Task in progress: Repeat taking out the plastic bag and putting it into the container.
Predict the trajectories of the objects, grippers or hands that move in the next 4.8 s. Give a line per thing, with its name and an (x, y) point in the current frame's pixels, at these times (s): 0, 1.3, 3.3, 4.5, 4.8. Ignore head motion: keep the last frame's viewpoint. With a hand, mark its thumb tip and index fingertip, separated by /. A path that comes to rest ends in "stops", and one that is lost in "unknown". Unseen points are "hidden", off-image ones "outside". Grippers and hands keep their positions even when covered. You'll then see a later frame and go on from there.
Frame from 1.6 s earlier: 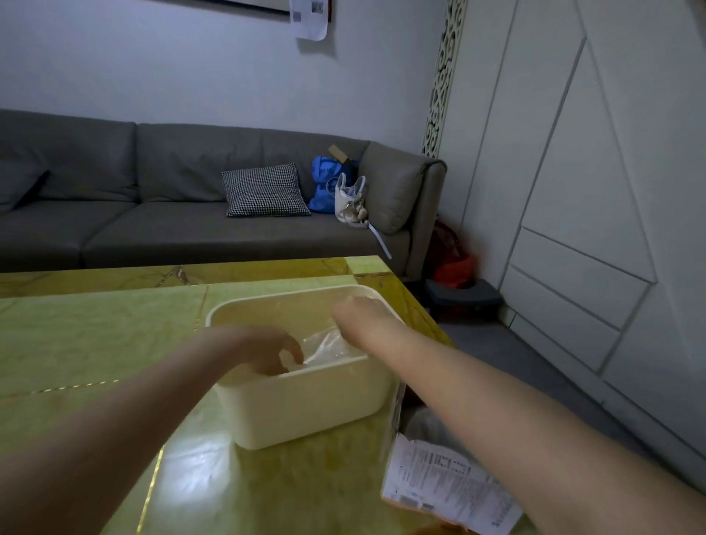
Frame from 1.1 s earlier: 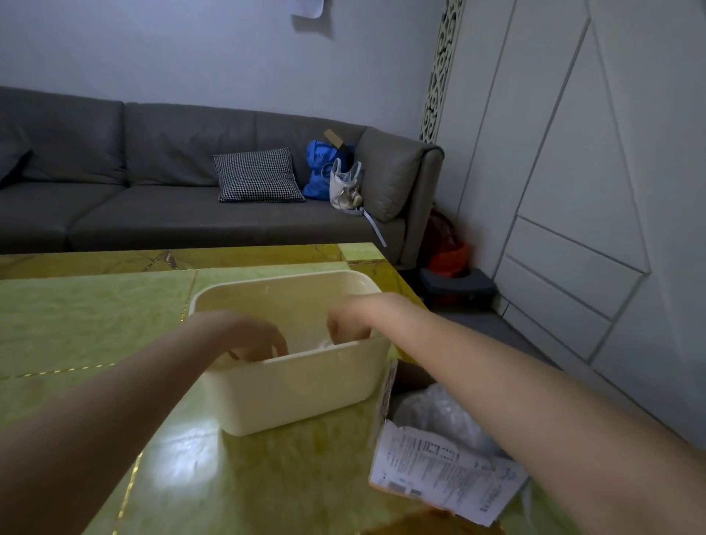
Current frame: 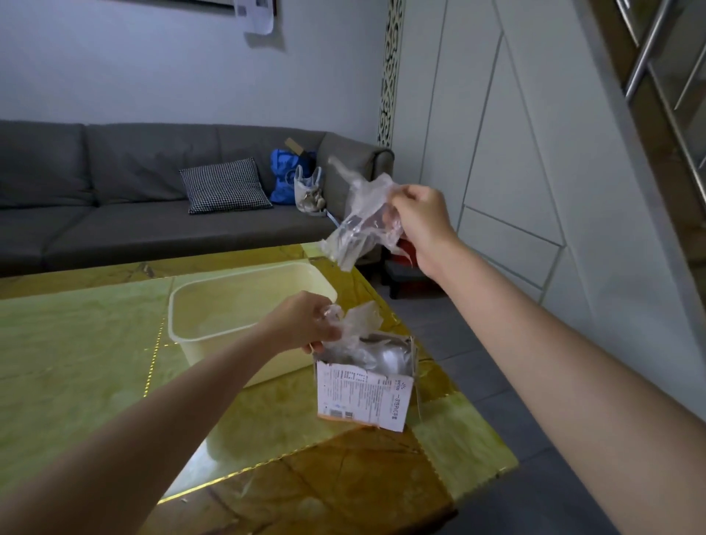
clear plastic bag: (362, 221) (295, 256) (272, 317) hidden hidden
clear plastic bag: (353, 329) (360, 356) (360, 356) (360, 292) (337, 275)
left hand: (338, 333)/(330, 327) (287, 229)/(273, 221) (242, 333)/(251, 330) (329, 278)/(328, 290) (292, 252)/(296, 269)
right hand: (390, 196)/(382, 208) (299, 206)/(305, 208) (299, 320)/(297, 321) (372, 259)/(379, 269) (395, 233)/(401, 242)

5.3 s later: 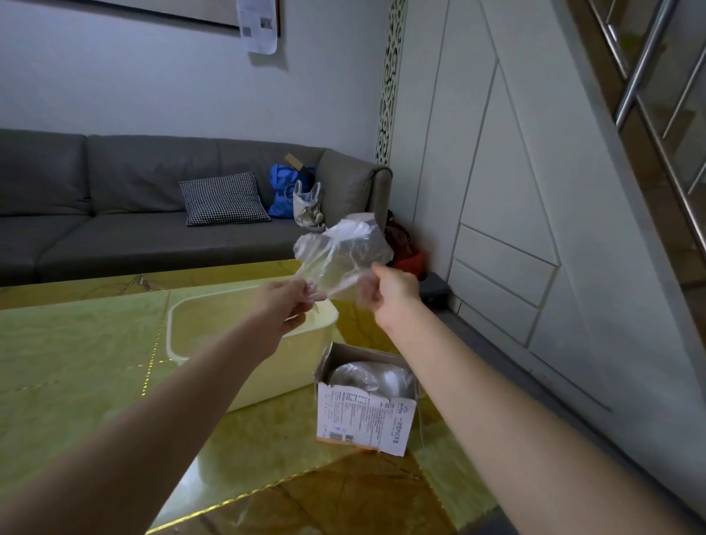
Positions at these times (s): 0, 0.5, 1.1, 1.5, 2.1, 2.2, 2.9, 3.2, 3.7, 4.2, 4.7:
clear plastic bag: (340, 257) (331, 266) (239, 299) (274, 324) (266, 332) (261, 330) (261, 330) (261, 330) (261, 330) hidden hidden
clear plastic bag: hidden hidden hidden hidden hidden hidden hidden (366, 364) (362, 364) (345, 297) (310, 287)
left hand: (305, 285)/(315, 287) (354, 300)/(330, 225) (153, 284)/(167, 245) (239, 341)/(257, 339) (236, 340)/(248, 343) (236, 313)/(251, 315) (343, 366)/(356, 360) (344, 361)/(341, 354) (355, 367)/(351, 352) (359, 342)/(350, 311) (318, 292)/(316, 284)
right hand: (369, 268)/(366, 270) (342, 213)/(337, 228) (317, 264)/(300, 273) (309, 300)/(294, 313) (297, 325)/(294, 329) (292, 306)/(288, 312) (369, 362)/(366, 363) (350, 351)/(359, 341) (349, 366)/(358, 355) (350, 256)/(356, 236) (333, 249)/(339, 222)

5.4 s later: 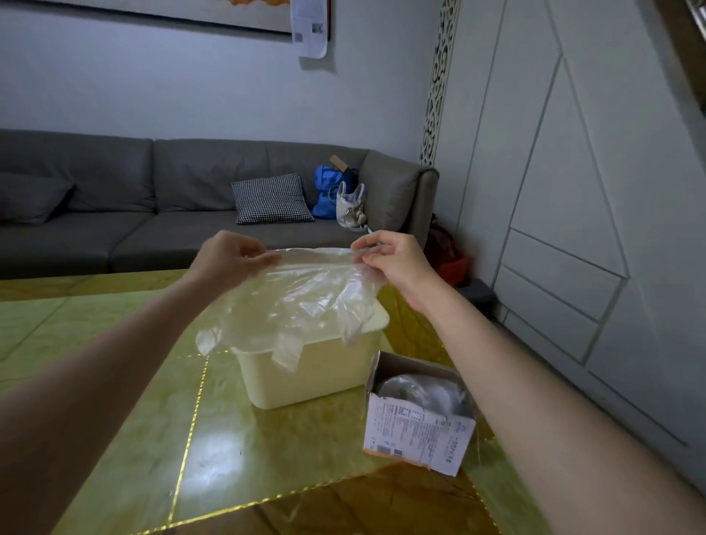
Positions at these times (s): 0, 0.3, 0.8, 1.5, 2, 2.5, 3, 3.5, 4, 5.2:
clear plastic bag: (303, 300) (296, 308) (320, 327) (322, 327) (325, 327) (325, 327) (325, 327) (325, 327) hidden hidden
clear plastic bag: hidden hidden hidden hidden hidden hidden (427, 381) (416, 327) (391, 295) (325, 319)
left hand: (281, 249)/(271, 265) (307, 299)/(315, 273) (295, 345)/(295, 340) (349, 312)/(362, 309) (395, 372)/(405, 370) (399, 374)/(402, 362) (415, 390)/(413, 360) (423, 406)/(423, 384) (367, 273)/(380, 283) (295, 337)/(311, 327)
right hand: (365, 256)/(352, 249) (343, 276)/(328, 271) (325, 302)/(313, 302) (390, 320)/(396, 323) (428, 378)/(423, 379) (403, 379)/(418, 369) (409, 383)/(419, 378) (410, 271)/(420, 259) (425, 277)/(421, 258) (341, 297)/(331, 284)

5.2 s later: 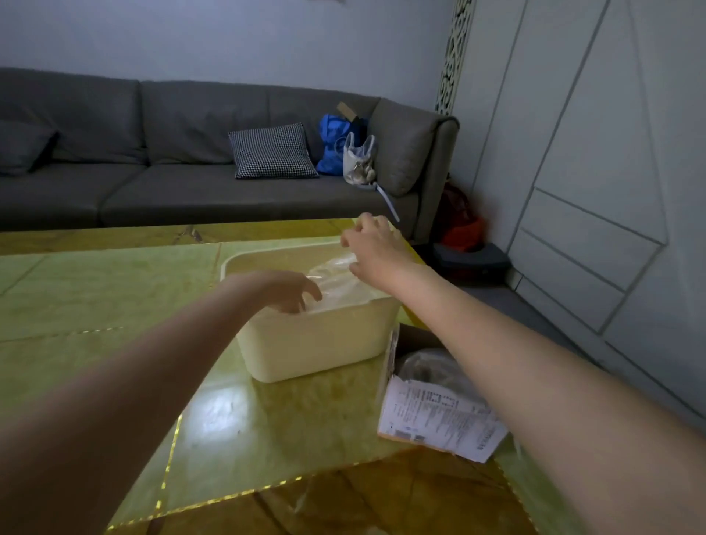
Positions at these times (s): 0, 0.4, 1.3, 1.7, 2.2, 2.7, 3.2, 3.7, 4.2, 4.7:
clear plastic bag: hidden hidden (453, 377) (471, 372) (515, 354) (500, 310) (430, 241) (315, 244) (322, 283) (324, 297)
open cardboard box with white label: (441, 399) (441, 399) (447, 404) (447, 403) (449, 410) (455, 396) (447, 414) stops
left hand: (301, 304)/(320, 293) (321, 233)/(337, 234) (432, 350)/(437, 344) (445, 374)/(443, 337) (466, 392)/(452, 362) (459, 379)/(465, 346) (396, 241)/(397, 253) (267, 214)/(283, 216) (322, 283)/(334, 261) (294, 310)/(299, 300)
right hand: (356, 259)/(343, 243) (357, 252)/(352, 255) (437, 377)/(459, 365) (449, 385)/(446, 349) (460, 275)/(467, 249) (448, 233)/(456, 203) (477, 190)/(493, 170) (364, 228)/(351, 221) (364, 274)/(350, 258) (355, 295)/(358, 303)

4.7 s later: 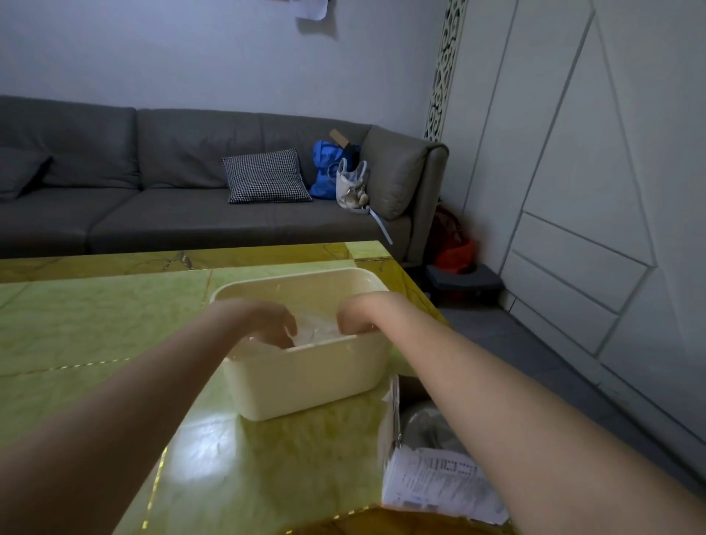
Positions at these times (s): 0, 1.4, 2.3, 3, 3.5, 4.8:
clear plastic bag: hidden (497, 441) (472, 329) (387, 309) (302, 266) (313, 331)
left hand: (286, 342)/(290, 331) (434, 407)/(426, 386) (453, 360)/(448, 339) (334, 257)/(333, 273) (202, 213)/(196, 201) (314, 321)/(297, 325)
right hand: (349, 325)/(352, 334) (439, 410)/(459, 397) (474, 232)/(482, 232) (446, 244)/(441, 256) (360, 244)/(362, 254) (338, 331)/(345, 315)

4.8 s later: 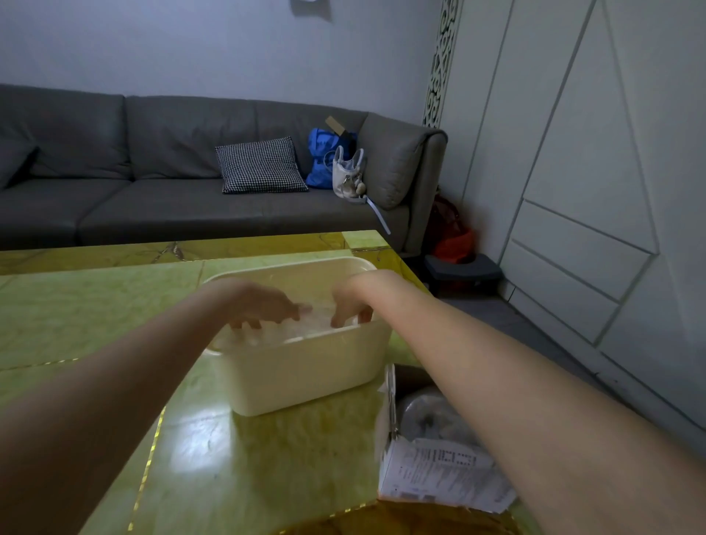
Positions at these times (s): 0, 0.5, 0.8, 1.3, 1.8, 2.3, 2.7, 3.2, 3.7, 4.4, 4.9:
clear plastic bag: (307, 323) (321, 324) (312, 311) (308, 314) (309, 326) (314, 330) (320, 335) (320, 335) (320, 335) hidden hidden
clear plastic bag: hidden hidden hidden hidden hidden hidden hidden (467, 421) (488, 351) (351, 266) (283, 275)
open cardboard box with white label: (439, 446) (439, 446) (439, 446) (439, 446) (439, 446) (439, 446) (449, 449) (454, 451) (455, 464) (461, 460) (461, 460)
left hand: (308, 312)/(290, 317) (324, 324)/(320, 337) (296, 343)/(301, 356) (277, 331)/(304, 289) (276, 322)/(281, 325) (395, 331)/(401, 345) (415, 403)/(429, 392) (429, 412)/(429, 390) (450, 416)/(432, 386) (333, 215)/(330, 233) (289, 197)/(297, 193)
right hand: (334, 323)/(340, 306) (336, 311)/(323, 313) (351, 310)/(330, 301) (345, 313)/(329, 302) (339, 322)/(336, 309) (438, 363)/(452, 367) (450, 399)/(455, 395) (455, 429)/(460, 405) (457, 249)/(473, 217) (425, 211)/(430, 187) (352, 242)/(335, 248)

